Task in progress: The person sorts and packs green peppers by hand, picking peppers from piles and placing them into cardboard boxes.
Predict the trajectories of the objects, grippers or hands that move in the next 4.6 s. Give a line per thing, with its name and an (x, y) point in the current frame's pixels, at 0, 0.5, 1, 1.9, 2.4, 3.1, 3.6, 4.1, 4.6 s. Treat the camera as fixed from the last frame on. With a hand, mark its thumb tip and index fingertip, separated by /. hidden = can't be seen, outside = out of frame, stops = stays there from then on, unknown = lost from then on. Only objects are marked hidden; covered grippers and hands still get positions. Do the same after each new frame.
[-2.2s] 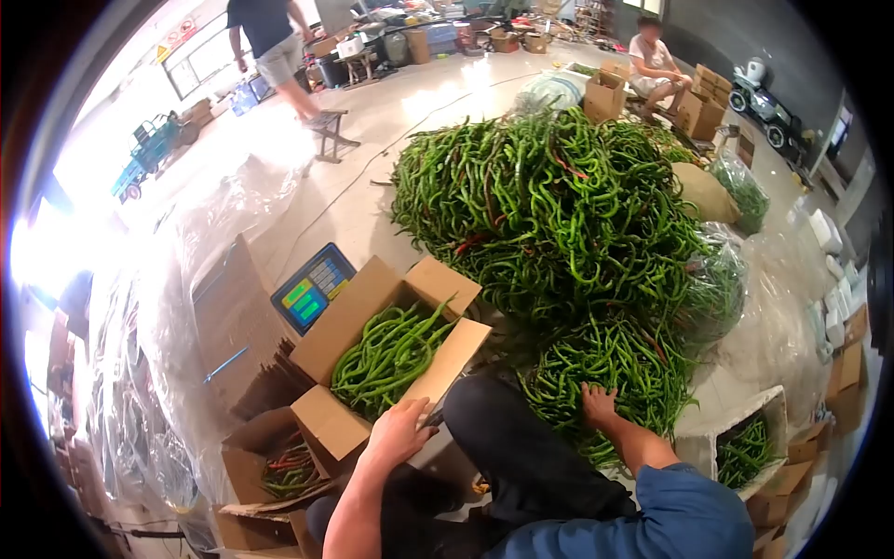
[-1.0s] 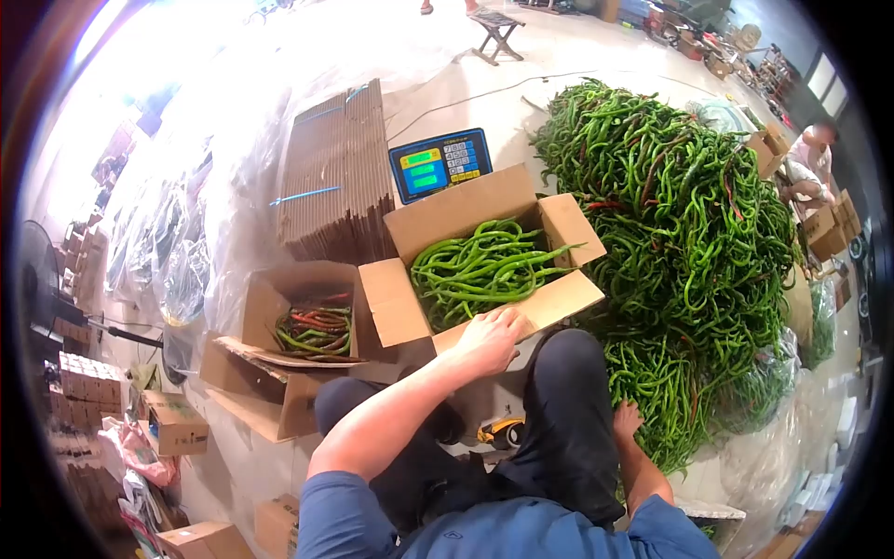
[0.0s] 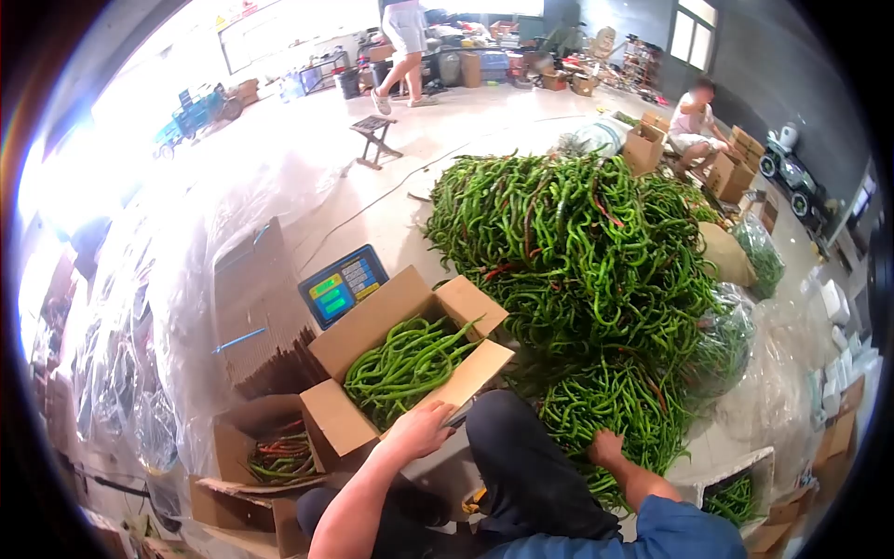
bunch of long green peppers: hidden hidden hidden (705, 357) (657, 299) (437, 234) (375, 269) (362, 297) (345, 317)
left hand: (450, 429)/(451, 408) (446, 432)/(449, 413) (454, 426)/(451, 406) (448, 426)/(451, 404) (469, 395)/(470, 378) (464, 415)/(466, 398) (480, 402)/(466, 366) (322, 348)/(343, 301) (299, 324)/(313, 300)
right hand: (593, 447)/(596, 440) (591, 449)/(595, 443) (614, 442)/(618, 431) (716, 355)/(710, 343) (679, 287)/(664, 274) (458, 203)/(441, 203) (391, 244)/(381, 238) (386, 284)/(380, 271) (371, 308)/(367, 294)

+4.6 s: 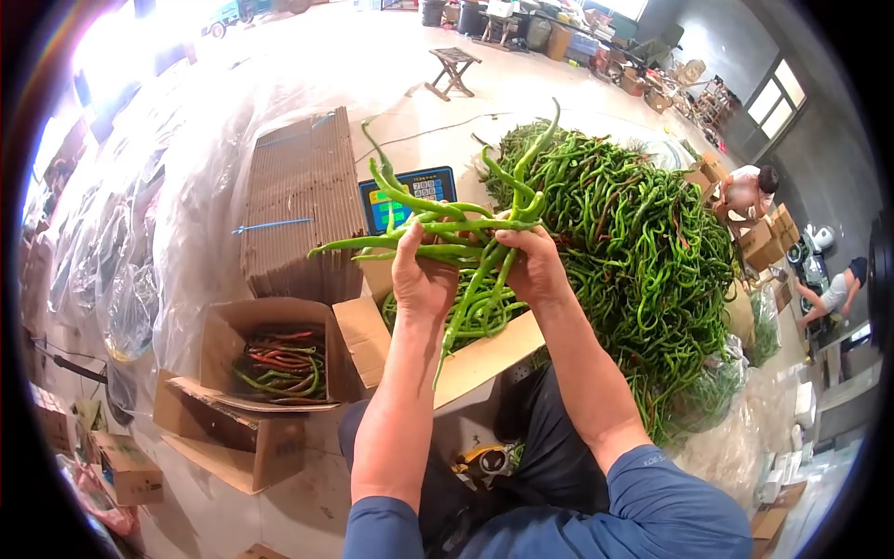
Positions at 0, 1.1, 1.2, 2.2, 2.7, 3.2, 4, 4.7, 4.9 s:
bunch of long green peppers: (468, 233) (470, 245) (470, 244) (451, 268) (428, 272) (429, 269) (479, 267) (479, 265) (474, 273)
left hand: (411, 225)/(429, 202) (445, 235)/(441, 205) (445, 230)/(437, 202) (425, 221)/(431, 216) (435, 233)/(441, 234) (447, 241)/(450, 228) (517, 263)/(502, 251) (505, 283)/(483, 260) (496, 267)/(489, 251)
right hand: (503, 234)/(499, 218) (512, 238)/(502, 222) (512, 240)/(502, 221) (518, 226)/(501, 228) (521, 246)/(510, 238) (559, 219)/(550, 205) (515, 233)/(509, 214) (484, 250)/(479, 236) (497, 239)/(484, 233)

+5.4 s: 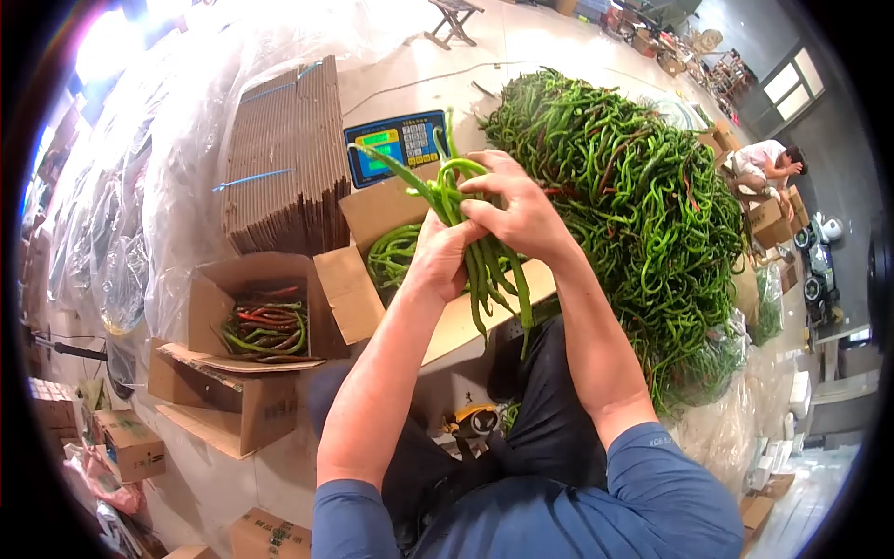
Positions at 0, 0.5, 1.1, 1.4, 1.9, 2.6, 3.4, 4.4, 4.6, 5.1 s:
bunch of long green peppers: (464, 226) (470, 228) (434, 219) (433, 223) (427, 195) (468, 247) (468, 247) hidden hidden hidden
single long green pepper: hidden (520, 196) (617, 171) (652, 189) (614, 325) hidden hidden hidden hidden hidden
left hand: (487, 215)/(476, 186) (493, 214)/(489, 191) (437, 191)/(454, 171) (441, 186)/(453, 166) (470, 211)/(463, 180) (450, 219)/(441, 204) (479, 292)/(469, 290) (512, 259)/(513, 254) (507, 271)/(510, 268) (513, 271)/(514, 268)
right hand: (472, 205)/(466, 184) (527, 169)/(512, 169) (626, 153)/(610, 149) (660, 162)/(655, 161) (609, 329)/(609, 334) (592, 432)/(592, 428) (671, 503)/(674, 501) (570, 433)/(567, 428) (571, 438)/(570, 435) (576, 435)/(575, 433)

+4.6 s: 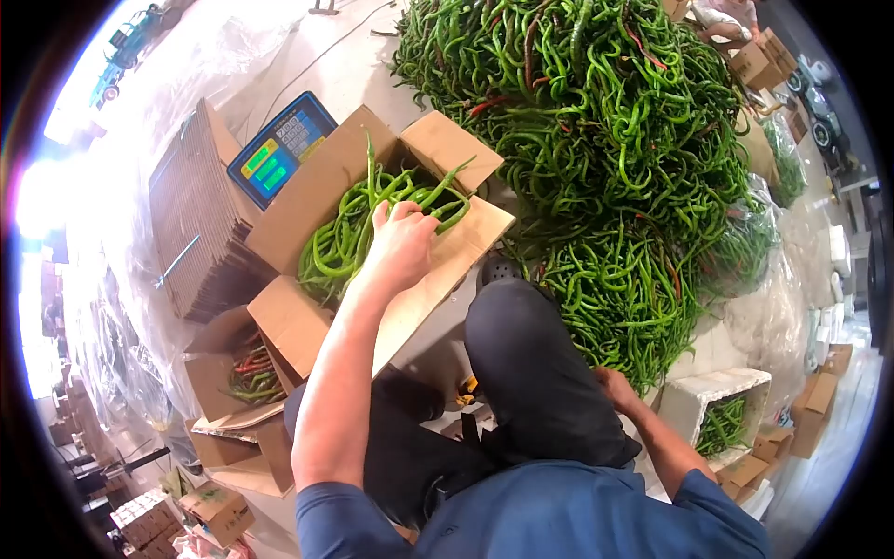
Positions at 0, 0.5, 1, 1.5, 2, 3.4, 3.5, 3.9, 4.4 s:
left hand: (424, 240)/(430, 233) (433, 236)/(437, 230) (409, 211)/(412, 194) (440, 213)/(436, 171) (412, 221)/(408, 220) (421, 210)/(412, 172) (422, 212)/(412, 174) (407, 247)/(383, 197) (409, 247)/(388, 197)
right hand: (590, 386)/(589, 380) (596, 379)/(598, 374) (594, 381)/(595, 375) (593, 377)/(592, 374) (586, 382)/(586, 384) (592, 359)/(594, 350) (593, 354)/(596, 341) (608, 282)/(603, 251) (585, 278)/(580, 257)

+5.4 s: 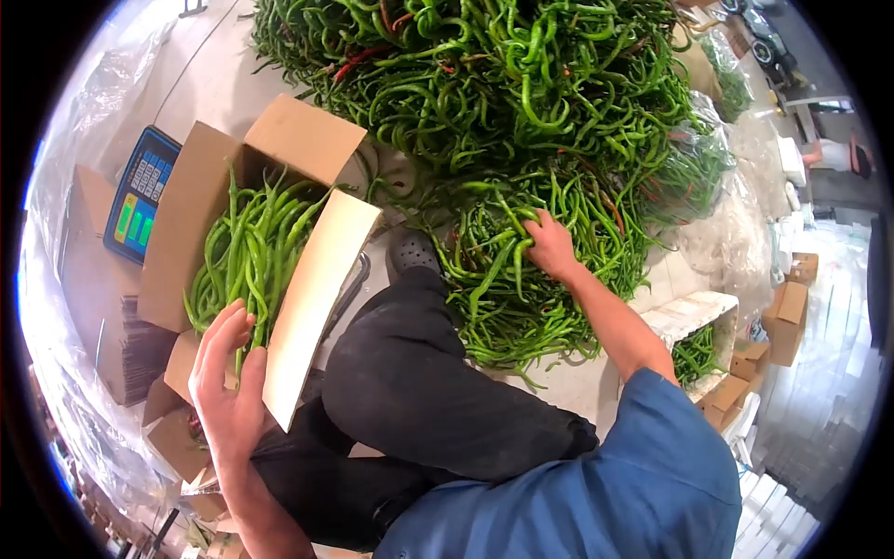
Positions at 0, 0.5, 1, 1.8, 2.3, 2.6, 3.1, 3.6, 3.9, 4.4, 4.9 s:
bunch of long green peppers: (514, 238) (649, 227) (765, 274) (855, 392) hidden (145, 473) (114, 338) (134, 307) (133, 300) (131, 294) (144, 280)
left hand: (254, 357)/(243, 313) (296, 349)/(289, 314) (316, 341)/(308, 310) (311, 382)/(278, 325) outside/(163, 382) (149, 420)/(156, 384) (98, 378)/(97, 357) (106, 333)/(121, 305) (100, 324)/(114, 306) (111, 326)/(126, 310) (146, 328)/(155, 315)
right hand: (525, 249)/(525, 223) (641, 220)/(658, 209) (765, 271)/(770, 234) unknown

